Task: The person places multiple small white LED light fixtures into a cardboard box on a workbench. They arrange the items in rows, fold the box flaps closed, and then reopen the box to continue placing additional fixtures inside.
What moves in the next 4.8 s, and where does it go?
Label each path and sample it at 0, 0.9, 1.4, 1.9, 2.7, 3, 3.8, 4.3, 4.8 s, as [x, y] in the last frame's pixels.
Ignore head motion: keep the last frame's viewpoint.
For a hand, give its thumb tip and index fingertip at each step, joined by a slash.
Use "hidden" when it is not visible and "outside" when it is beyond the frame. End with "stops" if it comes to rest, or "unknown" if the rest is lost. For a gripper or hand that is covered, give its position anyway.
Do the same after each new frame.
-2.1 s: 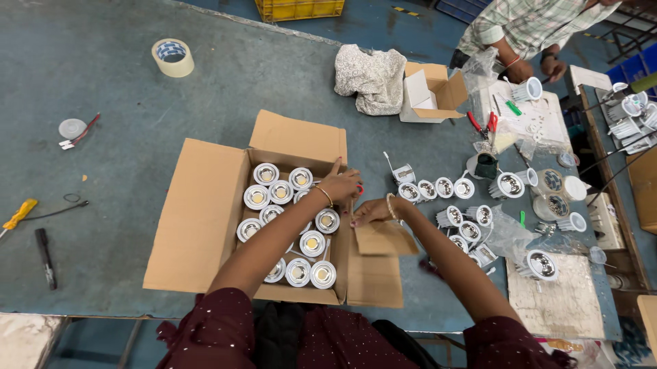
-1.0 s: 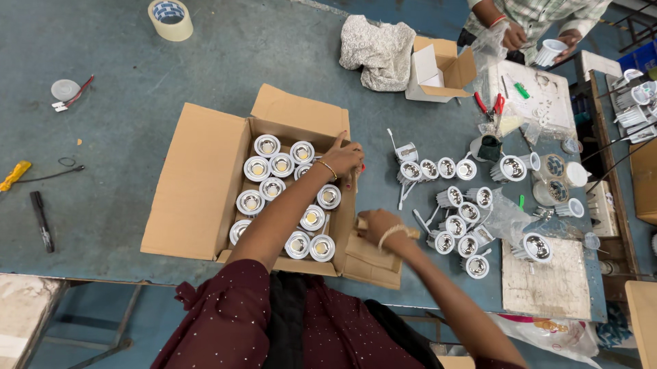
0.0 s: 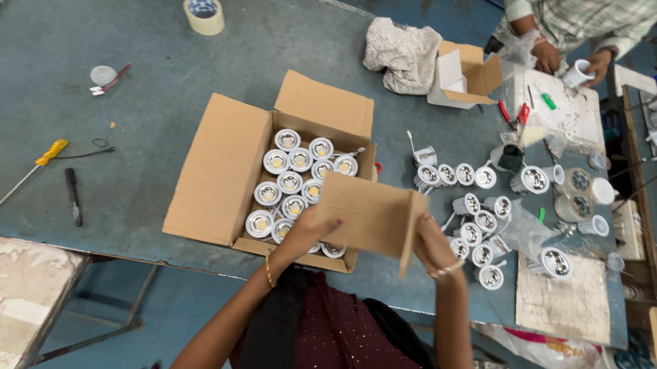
creased cardboard strip: [370, 215] [332, 162] [316, 156] [316, 155] [309, 159] [319, 164] [326, 157] stops
torn cardboard flap: [218, 169] [218, 169] [218, 169] [218, 169] [218, 169] [226, 182] [219, 189] [219, 191] [211, 207]
left hand: [339, 221]/[342, 210] [278, 163]/[259, 133] [323, 181]/[309, 146] [323, 181]/[308, 146] [261, 141]/[248, 101] [258, 146]/[262, 109] [259, 142]/[261, 123] [257, 156]/[257, 143] [260, 171]/[258, 153]
right hand: [431, 217]/[411, 211] [374, 172]/[379, 169] [352, 156]/[372, 136] [336, 178]/[350, 157] [314, 160]/[313, 137] [280, 142]/[265, 105] [275, 147]/[265, 111] [275, 144]/[265, 110] [273, 139]/[262, 110]

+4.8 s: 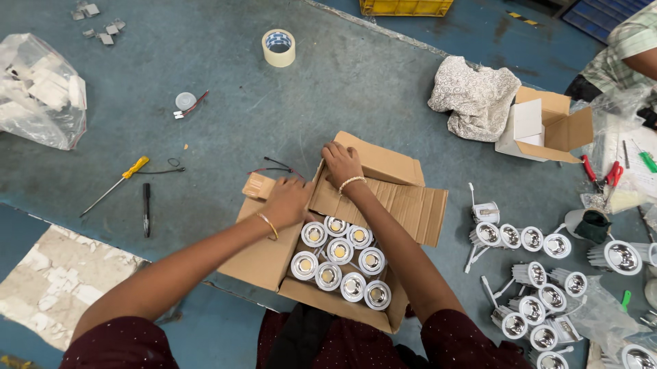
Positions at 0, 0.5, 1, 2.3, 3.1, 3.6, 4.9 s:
torn cardboard flap: [259, 238] [264, 235] [261, 240] [245, 262] [249, 281] [245, 264] [229, 279]
large open cardboard box: [347, 244] [348, 243] [346, 244] [350, 244] [354, 243] [359, 238] [359, 239]
left hand: [310, 207]/[310, 188] [308, 204]/[304, 204] [299, 214]/[298, 200] [277, 275]/[277, 254] [288, 277]/[303, 239] [291, 253]/[284, 238] [277, 267]/[278, 257]
right hand: [326, 175]/[320, 148] [326, 175]/[320, 149] [327, 173]/[320, 149] [322, 167]/[315, 151] [305, 264]/[294, 234] [297, 252]/[297, 225] [296, 250]/[298, 224]

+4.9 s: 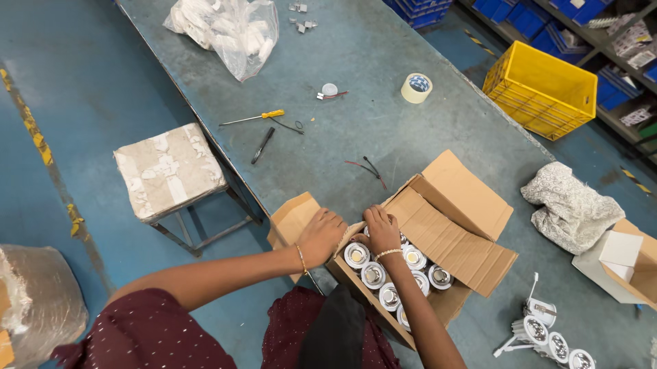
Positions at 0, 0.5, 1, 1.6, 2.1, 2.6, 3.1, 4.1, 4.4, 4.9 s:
creased cardboard strip: [448, 242] [448, 242] [448, 242] [448, 242] [448, 242] [448, 242] [448, 242] [637, 292] [618, 308] [438, 270]
torn cardboard flap: [294, 225] [270, 242] [241, 241] [382, 222] [411, 286] [401, 279] [398, 270] [402, 284] [401, 267] [388, 241]
left hand: [336, 239]/[341, 231] [315, 254]/[316, 254] [285, 246]/[300, 238] [375, 205]/[398, 177] [358, 245]/[369, 225] [386, 284]/[399, 243] [392, 288]/[405, 255] [411, 296]/[421, 273] [426, 258]/[430, 253] [391, 216]/[392, 204]
right hand: [351, 239]/[365, 219] [351, 240]/[365, 221] [349, 240]/[363, 218] [441, 259]/[444, 264] [444, 331]/[447, 328] [440, 306]/[453, 300] [448, 300]/[481, 304] outside outside [494, 228]/[491, 229]

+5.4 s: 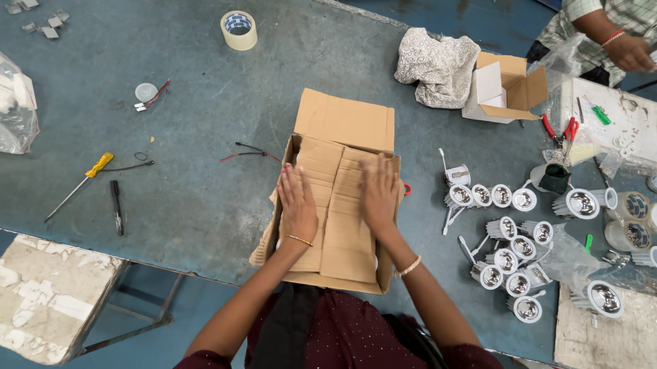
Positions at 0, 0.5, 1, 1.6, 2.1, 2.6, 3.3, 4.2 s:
white LED fixture: [506, 260] [506, 260] [506, 260] [506, 260] [506, 260] [497, 257] [485, 255] [361, 180]
white LED fixture: [491, 277] [491, 277] [491, 277] [491, 277] [491, 277] [479, 273] [468, 274] [351, 209]
white LED fixture: [518, 284] [518, 284] [518, 284] [518, 284] [518, 284] [518, 284] [508, 275] [421, 201]
white LED fixture: [528, 310] [528, 310] [528, 310] [528, 310] [528, 310] [526, 303] [509, 298] [419, 232]
left hand: [303, 198]/[299, 166] [323, 206]/[325, 177] [321, 204]/[321, 174] [337, 232]/[327, 196] [478, 285]/[495, 257] [484, 269]/[494, 259] [465, 267]/[476, 259] [351, 203]/[356, 189]
right hand: [359, 183]/[363, 158] [326, 201]/[335, 170] [331, 204]/[337, 174] [349, 241]/[366, 215] [517, 309]/[531, 285] [519, 298]/[521, 274] [509, 296]/[500, 280] [426, 226]/[423, 210]

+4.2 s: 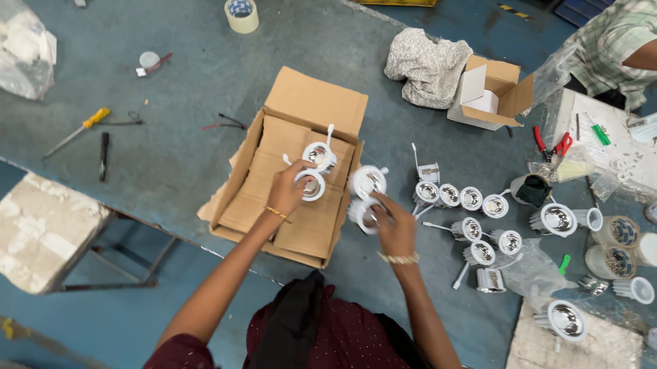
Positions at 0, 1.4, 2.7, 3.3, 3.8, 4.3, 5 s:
white LED fixture: [427, 192] [428, 189] [289, 175] [265, 182] [260, 180] stops
white LED fixture: [449, 195] [446, 195] [372, 191] [291, 158] [284, 167] [284, 167] [287, 162]
white LED fixture: [471, 198] [470, 196] [386, 155] [291, 132] [298, 135] [290, 135] [290, 135]
white LED fixture: [369, 181] [341, 161] [341, 161] [341, 161] [341, 161] [341, 163] [342, 167]
white LED fixture: [366, 214] [328, 199] stops
white LED fixture: [428, 172] [430, 173] [295, 145] [266, 161] [259, 144] [263, 142] [263, 140]
left hand: [308, 179]/[313, 165] [425, 197]/[442, 155] [288, 178]/[295, 155] [264, 183]/[269, 165] [266, 159]/[260, 153] [276, 166]/[260, 143] [312, 175]/[310, 165]
right hand: [376, 211]/[376, 195] [449, 192]/[468, 189] [390, 189]/[393, 174] [301, 156]/[296, 140] [306, 154]/[301, 143] [321, 164]/[329, 145] [348, 173]/[346, 157]

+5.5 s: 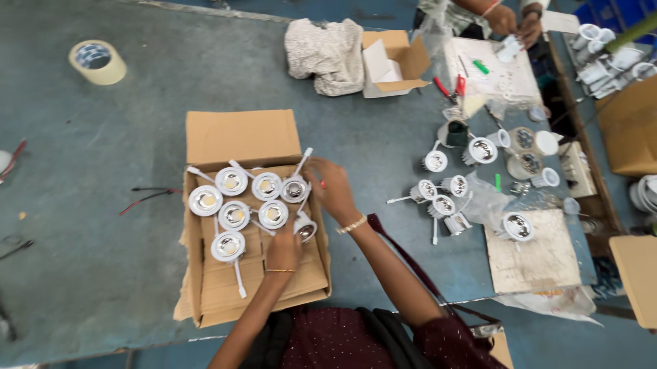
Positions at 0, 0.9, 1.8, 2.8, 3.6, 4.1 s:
white LED fixture: [425, 190] [425, 193] [250, 254] [249, 245] stops
white LED fixture: [442, 206] [436, 211] hidden [279, 245] stops
white LED fixture: [294, 190] [294, 190] [294, 190] [296, 195] [298, 204] [298, 204]
left hand: [299, 232]/[293, 213] [237, 259]/[222, 246] [228, 256]/[220, 249] [239, 265]/[235, 266] [264, 273]/[258, 267] [418, 197]/[416, 179]
right hand: [316, 176]/[317, 164] [430, 202]/[428, 196] [270, 260]/[262, 257] [304, 191]/[295, 183] [447, 219]/[462, 222] [450, 216]/[449, 224]

